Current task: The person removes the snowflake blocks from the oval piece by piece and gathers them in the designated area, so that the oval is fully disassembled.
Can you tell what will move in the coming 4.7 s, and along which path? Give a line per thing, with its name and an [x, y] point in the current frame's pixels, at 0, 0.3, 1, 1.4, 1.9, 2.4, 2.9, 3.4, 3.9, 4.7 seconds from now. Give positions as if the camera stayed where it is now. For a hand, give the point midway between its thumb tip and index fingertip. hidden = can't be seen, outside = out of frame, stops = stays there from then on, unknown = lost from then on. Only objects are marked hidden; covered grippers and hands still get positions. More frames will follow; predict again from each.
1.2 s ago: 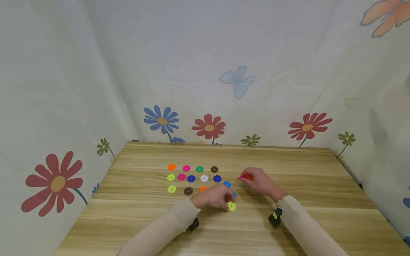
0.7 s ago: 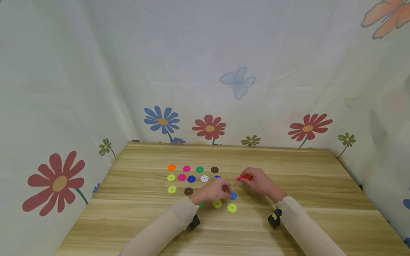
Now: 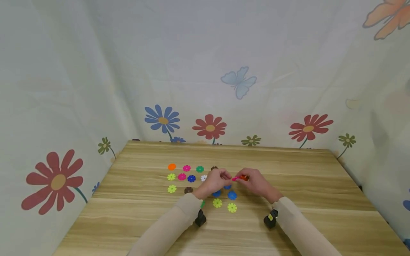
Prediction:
pink snowflake block: [234, 178] [234, 178] [232, 178] [233, 177] [232, 178] [231, 178] [231, 178] [230, 178] [231, 182] [244, 200]
orange snowflake block: [243, 177] [243, 177] [240, 178] [239, 178] [238, 178] [236, 180] [235, 180] [236, 179] [243, 177] [249, 178]
left hand: [228, 179] [229, 179] [226, 177] [226, 178] [228, 179] [228, 178] [227, 178] [226, 178] [228, 183] [240, 200]
right hand: [231, 179] [230, 178] [231, 177] [233, 177] [232, 178] [229, 179] [229, 179] [230, 178] [237, 176] [243, 178]

